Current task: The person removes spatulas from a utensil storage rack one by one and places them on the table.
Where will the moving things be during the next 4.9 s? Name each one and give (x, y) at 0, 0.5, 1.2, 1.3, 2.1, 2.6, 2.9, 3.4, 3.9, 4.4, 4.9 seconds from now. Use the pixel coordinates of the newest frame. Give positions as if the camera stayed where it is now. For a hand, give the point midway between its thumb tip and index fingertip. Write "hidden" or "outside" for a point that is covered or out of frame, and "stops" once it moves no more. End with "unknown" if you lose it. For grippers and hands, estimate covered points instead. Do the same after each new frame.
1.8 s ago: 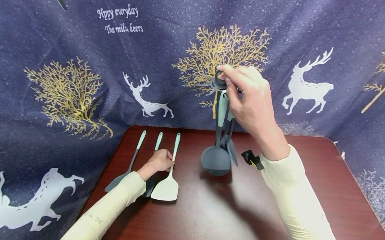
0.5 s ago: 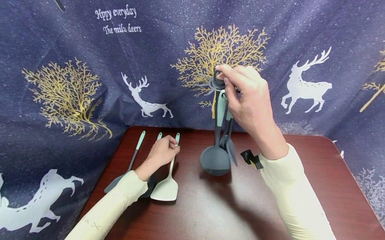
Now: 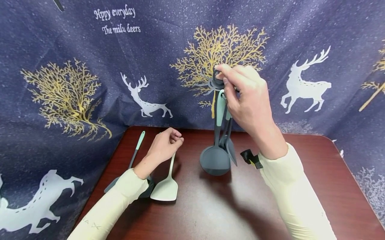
left hand: (181, 138) (183, 134) (184, 123) (184, 123) (183, 112) (183, 104) (185, 98) (188, 91) (187, 82) (193, 75) (202, 68)
right hand: (221, 71) (220, 70) (220, 71) (221, 70) (221, 70) (222, 69) (222, 70) (228, 70) (235, 72) (246, 80) (245, 91)

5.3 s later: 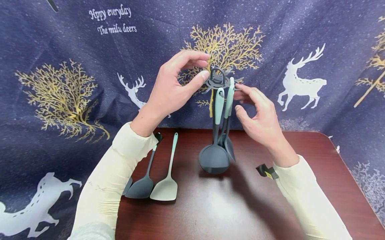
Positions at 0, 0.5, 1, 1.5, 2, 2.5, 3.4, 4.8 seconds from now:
grey spatula with mint handle: (228, 131) (228, 131) (228, 131) (228, 131) (228, 131) (228, 131) (229, 129) (237, 127)
left hand: (208, 65) (222, 66) (225, 69) (226, 71) stops
right hand: (236, 95) (232, 98) (230, 100) (229, 102) (229, 103) (229, 104) (231, 102) (239, 100)

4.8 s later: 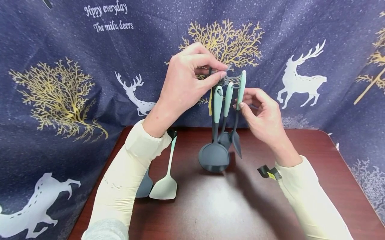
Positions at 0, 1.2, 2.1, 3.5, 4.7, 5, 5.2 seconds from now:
grey spatula with mint handle: (236, 125) (248, 132) (253, 144) (252, 162) (248, 172) stops
right hand: (238, 98) (251, 106) (255, 117) (254, 133) (248, 144) stops

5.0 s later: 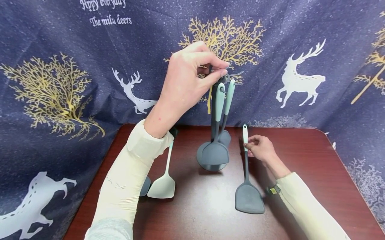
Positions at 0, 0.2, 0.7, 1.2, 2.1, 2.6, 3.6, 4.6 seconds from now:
right hand: (245, 143) (245, 144) (245, 147) (245, 149) (245, 150) (245, 150) (242, 135) (228, 115)

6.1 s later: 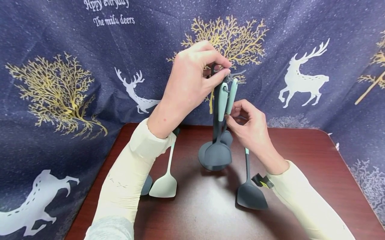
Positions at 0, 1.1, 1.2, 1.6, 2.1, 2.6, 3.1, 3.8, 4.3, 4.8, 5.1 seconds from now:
grey spatula with mint handle: (227, 121) (229, 120) (229, 120) (231, 119) (233, 118) (238, 117) (243, 117) (249, 120) (256, 124) (265, 128) (271, 130)
right hand: (228, 114) (229, 113) (230, 113) (232, 112) (234, 112) (239, 112) (244, 111) (250, 112) (256, 114) (266, 116) (273, 117)

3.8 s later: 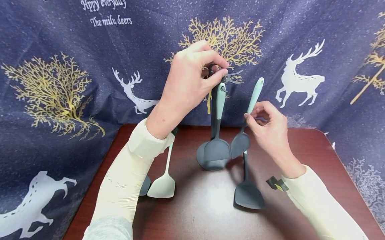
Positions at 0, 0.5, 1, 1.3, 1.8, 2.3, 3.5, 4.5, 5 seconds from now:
grey spatula with mint handle: (247, 120) (253, 123) (262, 127) (268, 130) (274, 135) (276, 142) (278, 161) (276, 169) (276, 170)
right hand: (248, 112) (254, 114) (263, 116) (270, 117) (276, 120) (277, 125) (275, 142) (273, 151) (273, 153)

